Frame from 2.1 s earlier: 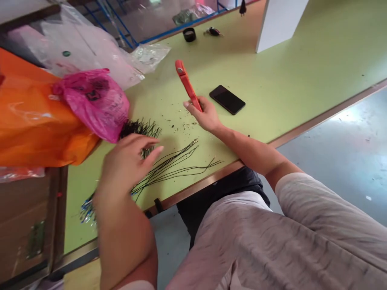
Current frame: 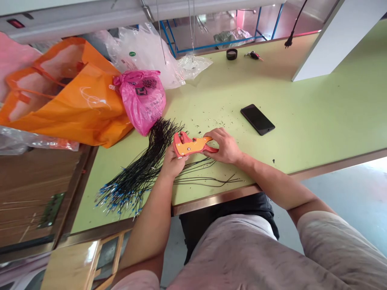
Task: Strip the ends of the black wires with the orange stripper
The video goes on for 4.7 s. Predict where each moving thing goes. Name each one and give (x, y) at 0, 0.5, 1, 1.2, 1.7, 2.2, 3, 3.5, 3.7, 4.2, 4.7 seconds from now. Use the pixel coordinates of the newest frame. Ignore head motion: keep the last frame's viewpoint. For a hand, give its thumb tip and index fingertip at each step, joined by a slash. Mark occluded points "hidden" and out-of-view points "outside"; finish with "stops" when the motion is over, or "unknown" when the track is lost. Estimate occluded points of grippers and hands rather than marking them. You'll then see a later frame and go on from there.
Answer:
orange wire stripper: (195, 145) (192, 147) (193, 147) (192, 148) (207, 124) (211, 118) (218, 107) (217, 110) (217, 113) (208, 125) (207, 126)
thin black wire: hidden hidden hidden hidden hidden hidden (181, 168) (177, 165) (179, 166) (183, 166) (187, 163)
right hand: (201, 151)/(202, 139) (202, 151)/(203, 138) (199, 152)/(204, 142) (199, 150)/(209, 148) (205, 137)/(214, 129) (208, 131)/(217, 124) (215, 120)/(220, 121) (214, 121)/(220, 123) (212, 124)/(219, 125) (206, 136)/(212, 134) (205, 138)/(211, 136)

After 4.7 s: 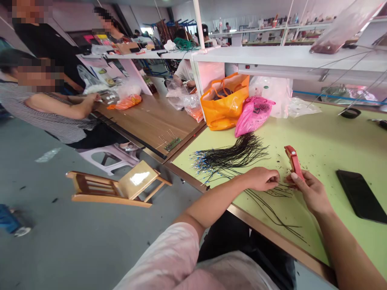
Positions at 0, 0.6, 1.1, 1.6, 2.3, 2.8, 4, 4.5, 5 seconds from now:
orange wire stripper: (296, 165) (295, 165) (299, 164) (305, 163) (271, 174) (274, 172) (275, 170) (290, 167) (331, 167)
thin black wire: (251, 179) (251, 179) (251, 173) (247, 170) (241, 172) (240, 171) (241, 170) (241, 165) (243, 167)
left hand: (277, 186)/(277, 184) (276, 182)/(281, 181) (279, 171)/(281, 171) (278, 166)/(278, 166) (272, 167)/(267, 162) (273, 172)/(268, 164) (271, 173)/(265, 164) (267, 163)/(264, 161) (271, 164)/(267, 163)
right hand: (291, 173)/(290, 174) (290, 174)/(289, 175) (294, 171)/(291, 174) (301, 170)/(298, 172) (278, 184)/(281, 173) (280, 180)/(286, 171) (284, 179)/(290, 167) (290, 177)/(288, 175) (314, 169)/(305, 178)

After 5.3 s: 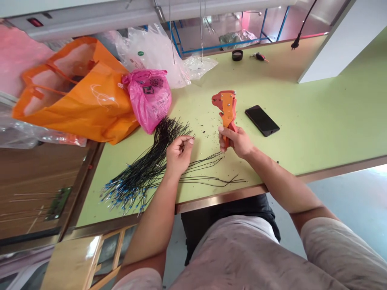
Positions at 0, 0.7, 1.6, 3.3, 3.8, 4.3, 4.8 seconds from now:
orange wire stripper: (228, 114) (200, 146) stops
left hand: (193, 140)/(193, 140) (198, 144)/(192, 141) (200, 148)/(195, 144) (202, 148)/(196, 143) (199, 144)/(194, 142) (202, 149)/(195, 145) (203, 151)/(195, 144)
right hand: (215, 128)/(220, 135) (210, 148)/(209, 136) (209, 144)/(210, 135) (210, 145)/(215, 144) (208, 145)/(209, 136) (209, 147)/(209, 137) (208, 146)/(211, 143)

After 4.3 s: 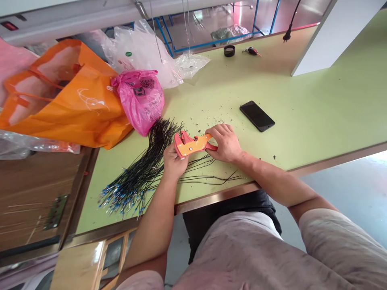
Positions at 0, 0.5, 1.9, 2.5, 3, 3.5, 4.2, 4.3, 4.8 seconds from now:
orange wire stripper: (195, 144) (194, 145) (199, 139) (199, 138) (195, 145) (195, 145) (203, 131) (207, 127) (212, 121)
thin black wire: (164, 164) (165, 165) hidden (165, 164) hidden hidden (166, 164) (166, 164) (151, 161)
right hand: (205, 146)/(204, 135) (203, 145)/(207, 141) (204, 145)/(206, 138) (205, 145)/(205, 134) (204, 148)/(202, 137) (204, 148)/(202, 138) (206, 141)/(213, 140) (207, 138)/(214, 137) (210, 132)/(214, 128)

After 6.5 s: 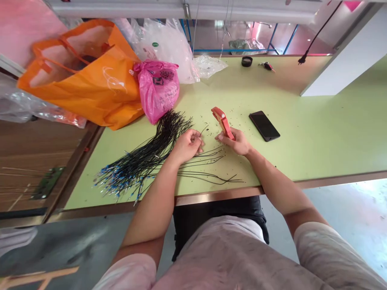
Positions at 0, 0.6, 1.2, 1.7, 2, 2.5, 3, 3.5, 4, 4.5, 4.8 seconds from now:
orange wire stripper: (224, 123) (203, 170) (212, 140) (219, 134) (222, 128) (235, 115) (200, 178) (220, 125) (240, 108) (238, 108) (234, 109)
thin black wire: (172, 155) (161, 151) (172, 149) (175, 147) (172, 150) (176, 148) (170, 150) (174, 142) (174, 153) stops
left hand: (203, 140)/(201, 138) (182, 121)/(178, 124) (196, 124)/(193, 126) (199, 123)/(197, 126) (197, 124)/(196, 126) (200, 129)/(199, 130) (199, 128)/(198, 129) (205, 132)/(205, 127) (211, 140)/(209, 142) (214, 163)/(212, 165) (213, 151)/(212, 152)
right hand: (216, 137)/(222, 140) (214, 171)/(212, 167) (212, 154)/(215, 150) (216, 148)/(218, 148) (220, 141)/(218, 142) (225, 129)/(226, 125) (211, 172)/(209, 167) (220, 138)/(220, 134) (229, 115)/(231, 117) (230, 118)/(230, 121) (229, 117)/(227, 125)

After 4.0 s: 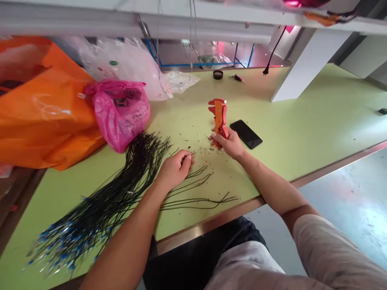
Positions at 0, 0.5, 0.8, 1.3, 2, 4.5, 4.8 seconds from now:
orange wire stripper: (220, 120) (218, 120) (214, 122) (187, 158) (189, 153) (190, 156) (189, 158)
thin black wire: (163, 191) (160, 197) (158, 187) (147, 188) (150, 186) (149, 187) (149, 190)
left hand: (195, 158)/(193, 160) (202, 183)/(201, 185) (199, 170)/(198, 171) (188, 150)/(182, 154) (193, 157)/(185, 155) (193, 161)/(182, 161) (194, 163)/(184, 161)
right hand: (209, 128)/(212, 130) (211, 132)/(212, 134) (211, 132)/(210, 138) (194, 164)/(196, 150) (197, 157)/(199, 143) (198, 151)/(206, 151) (196, 155)/(204, 151)

